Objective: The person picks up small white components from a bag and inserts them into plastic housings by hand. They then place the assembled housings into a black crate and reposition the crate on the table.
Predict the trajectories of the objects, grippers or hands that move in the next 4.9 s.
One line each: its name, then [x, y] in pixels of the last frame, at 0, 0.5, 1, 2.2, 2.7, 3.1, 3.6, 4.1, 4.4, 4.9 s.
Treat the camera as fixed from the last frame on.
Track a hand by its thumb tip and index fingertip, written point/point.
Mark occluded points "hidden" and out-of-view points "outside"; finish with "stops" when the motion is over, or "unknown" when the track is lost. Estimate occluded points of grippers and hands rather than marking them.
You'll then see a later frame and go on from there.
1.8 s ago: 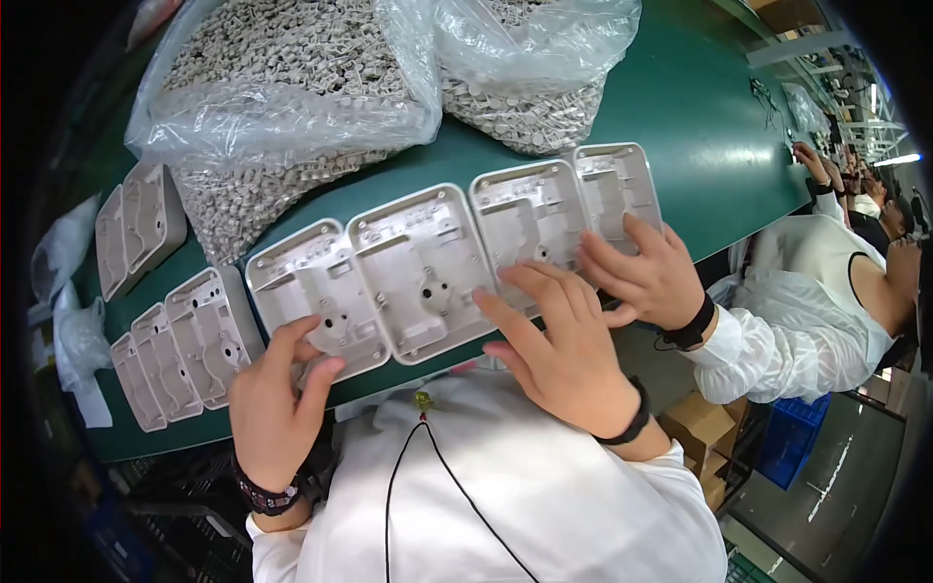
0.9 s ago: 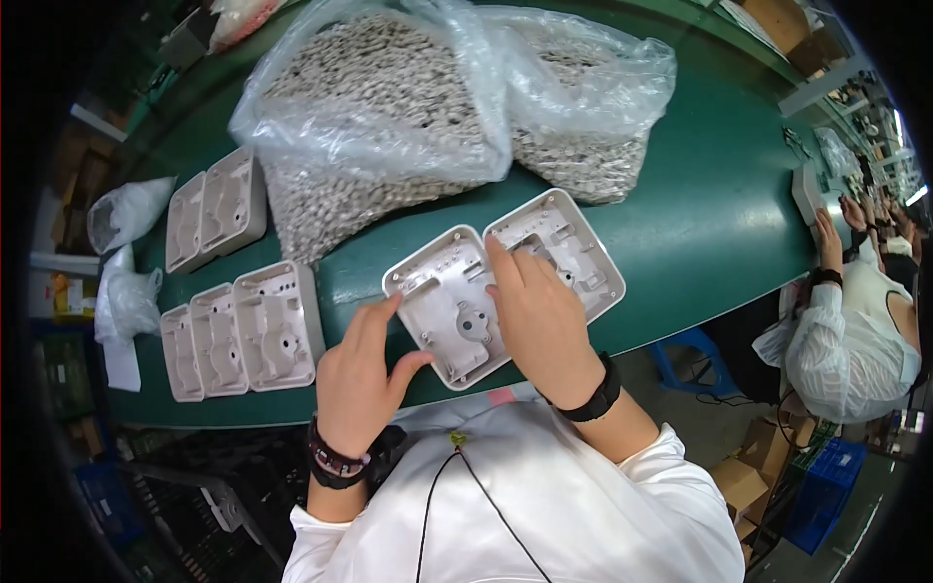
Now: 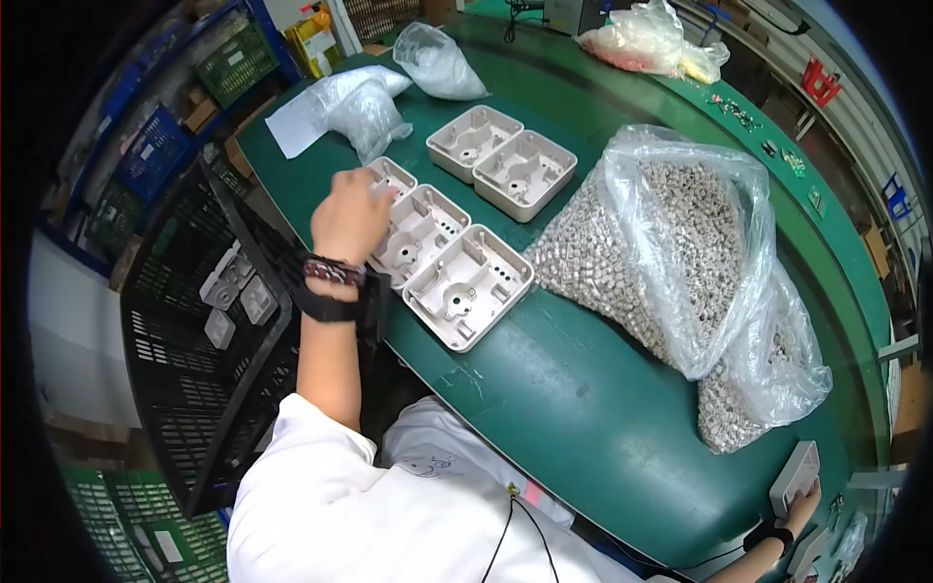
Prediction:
white plastic housing: [771, 521] [805, 511] stops
white plastic housing: [466, 287] [466, 287] [639, 432] [637, 432] [631, 423] [669, 480] [723, 528] [719, 530] [718, 522] [691, 495]
white plastic housing: [418, 233] [447, 257] [580, 371] [582, 370] [593, 369] [649, 448] [650, 429] stops
white plastic housing: [388, 184] [401, 217] [515, 304] [461, 278] [488, 313] [575, 388] [597, 384] stops
white plastic housing: [525, 173] [525, 173] [525, 173] [525, 173] [525, 173] [525, 173] [525, 173] [492, 204] [446, 290] [534, 339]
white plastic housing: [472, 141] [472, 141] [472, 141] [472, 141] [472, 141] [472, 141] [472, 141] [462, 149] [393, 234] [484, 269]
left hand: [389, 191]/[369, 174] [381, 196]/[361, 201] [510, 349]/[510, 314] [415, 289]/[418, 254] [444, 297]/[456, 266] [539, 380]/[554, 348] [617, 297]/[619, 278] [475, 173]/[469, 163] [418, 266]/[407, 251] [501, 299]/[499, 284]
right hand: [804, 492]/[820, 476] [619, 482]/[650, 442] [636, 498]/[661, 467] [648, 469]/[685, 444] [638, 462]/[682, 441] [663, 510]/[695, 507] [721, 570]/[727, 561] [722, 563]/[727, 551] [717, 551]/[726, 541] [688, 525]/[701, 514]

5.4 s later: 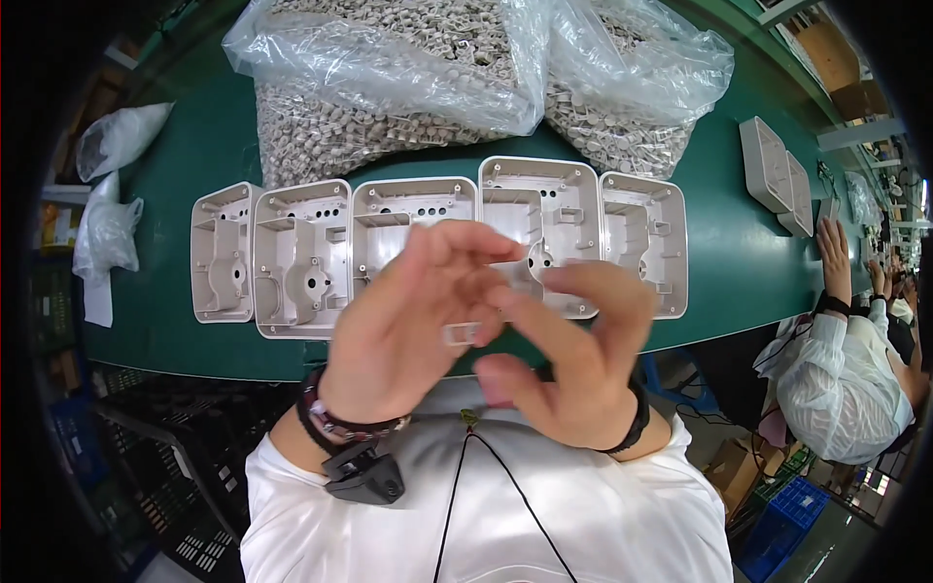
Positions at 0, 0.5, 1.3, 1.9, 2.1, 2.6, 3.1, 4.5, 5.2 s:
small white plastic button: [461, 334] [581, 325] hidden hidden hidden hidden hidden hidden hidden
left hand: [378, 222]/[487, 236] [565, 298]/[597, 291] [559, 336]/[602, 309] [565, 336]/[600, 303] [558, 356]/[588, 323] [536, 405]/[565, 392] [546, 441]/[578, 437] [532, 361]/[557, 343] [400, 373]/[401, 361]
right hand: [494, 352]/[513, 295] [554, 364]/[543, 334] [630, 219]/[622, 212] [669, 104]/[643, 83] [529, 54]/[496, 37] [623, 66]/[615, 52] [620, 41]/[609, 35] [551, 360]/[528, 348] [423, 360]/[407, 351]

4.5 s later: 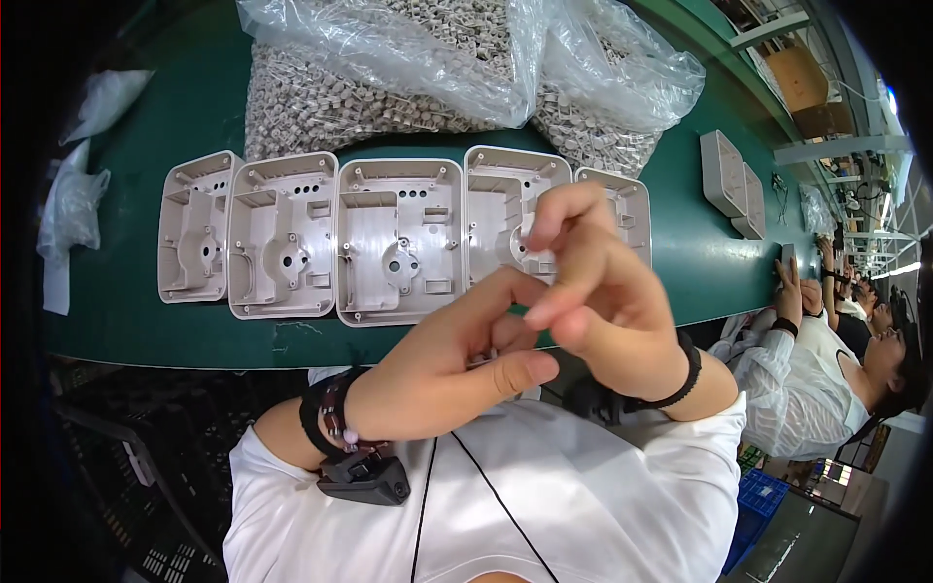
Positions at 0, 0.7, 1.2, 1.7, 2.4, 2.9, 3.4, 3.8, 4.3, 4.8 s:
small white plastic button: hidden hidden hidden hidden [209, 252] [229, 237] hidden hidden hidden hidden
left hand: [528, 327]/[547, 314] [404, 334]/[394, 329] [342, 307]/[326, 265] [349, 293]/[351, 251] [129, 216]/[235, 148] [209, 247]/[254, 228] [242, 232]/[232, 244] [258, 247]/[229, 249] [100, 256]/[126, 225] [132, 233]/[181, 167]
right hand: [562, 315]/[534, 308] [423, 325]/[411, 312] [377, 226]/[362, 203] [398, 196]/[392, 187] [255, 252]/[230, 231] [251, 231]/[239, 200] [262, 186]/[249, 169] [284, 194]/[276, 186] [204, 167]/[169, 178] [179, 249]/[162, 240]

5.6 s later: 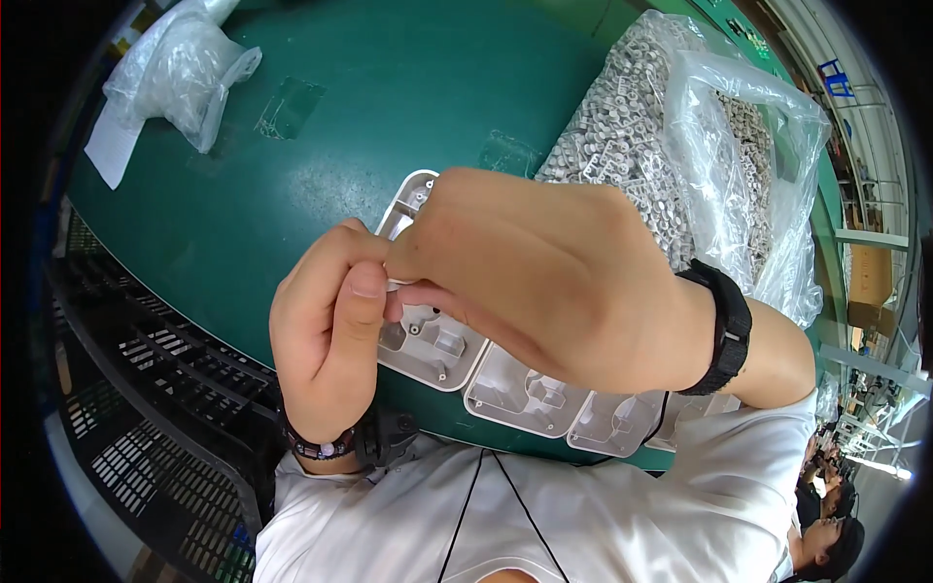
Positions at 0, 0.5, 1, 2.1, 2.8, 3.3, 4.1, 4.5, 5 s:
white plastic housing: [429, 306] [429, 280] [435, 282] [429, 290] [431, 292] [430, 293] [429, 294] [430, 297] [433, 286]
small white plastic button: [397, 283] [427, 202] [440, 206] stops
left hand: [372, 261]/[400, 267] [388, 249]/[383, 216] [331, 226]/[325, 200] [368, 232]/[372, 200] [368, 228]/[369, 203] unknown
right hand: [428, 299]/[443, 274] [456, 210]/[461, 202] [509, 224]/[486, 202] [420, 205]/[421, 197] [422, 197]/[420, 192] [419, 193]/[417, 188] [417, 195]/[418, 192] [437, 203]/[435, 198] [661, 398]/[671, 337]

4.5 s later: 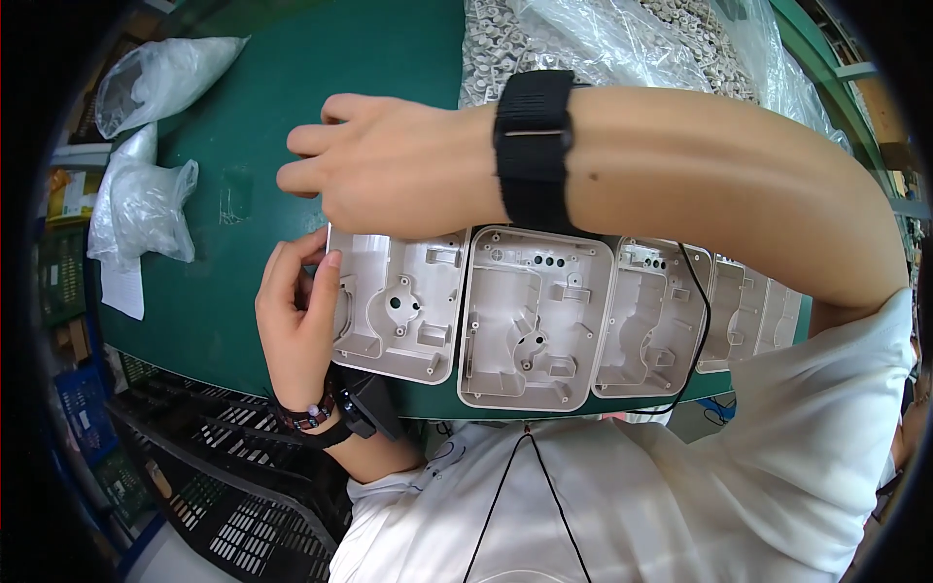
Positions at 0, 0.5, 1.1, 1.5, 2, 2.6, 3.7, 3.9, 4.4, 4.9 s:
white plastic button strip: hidden hidden hidden hidden hidden hidden [812, 283] [814, 277] [816, 335] [851, 351]
left hand: [331, 257]/[325, 235] [231, 337]/[225, 286] [750, 520]/[801, 461] [738, 97]/[730, 59] [707, 83]/[690, 49] [729, 32]/[708, 10] [800, 209]/[809, 250] [810, 239]/[806, 275] [808, 295]/[799, 323] [798, 421]/[787, 422]
right hand: [375, 210]/[372, 206] [621, 340]/[583, 261] [759, 430]/[768, 403] [836, 153]/[839, 130] [832, 240]/[828, 233] [825, 242]/[816, 234] [796, 300]/[820, 273] [802, 284]/[819, 266] [814, 340]/[814, 320] [863, 362]/[853, 342]

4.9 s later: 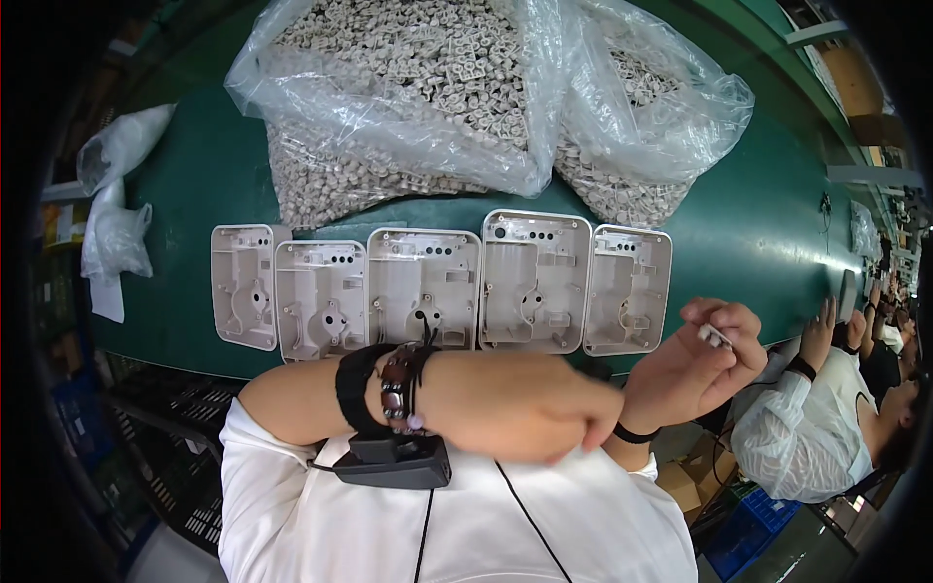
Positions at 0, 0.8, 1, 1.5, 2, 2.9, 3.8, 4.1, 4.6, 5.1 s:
white plastic button strip: [714, 337] [729, 312] [724, 307] [693, 293] [634, 332] [693, 250] hidden hidden hidden hidden
handful of white button strips: hidden hidden [464, 47] [450, 41] [589, 314] [545, 180] [417, 182] [450, 268] [333, 291] [374, 289]
left hand: [599, 421]/[593, 420] [476, 69]/[463, 45] [463, 49]/[449, 36] [459, 42]/[457, 50] [623, 339]/[604, 318] [565, 213]/[543, 189] [421, 181]/[434, 180] [468, 281]/[480, 259] [323, 290]/[337, 283] [370, 278]/[389, 273]
right hand: [731, 353]/[725, 325] [740, 319]/[734, 309] [740, 310]/[729, 302] [691, 293]/[702, 286] [589, 347]/[640, 339] [680, 282]/[691, 269] [691, 227]/[685, 204] [539, 306]/[533, 268] [693, 269]/[669, 246] [653, 276]/[630, 241]

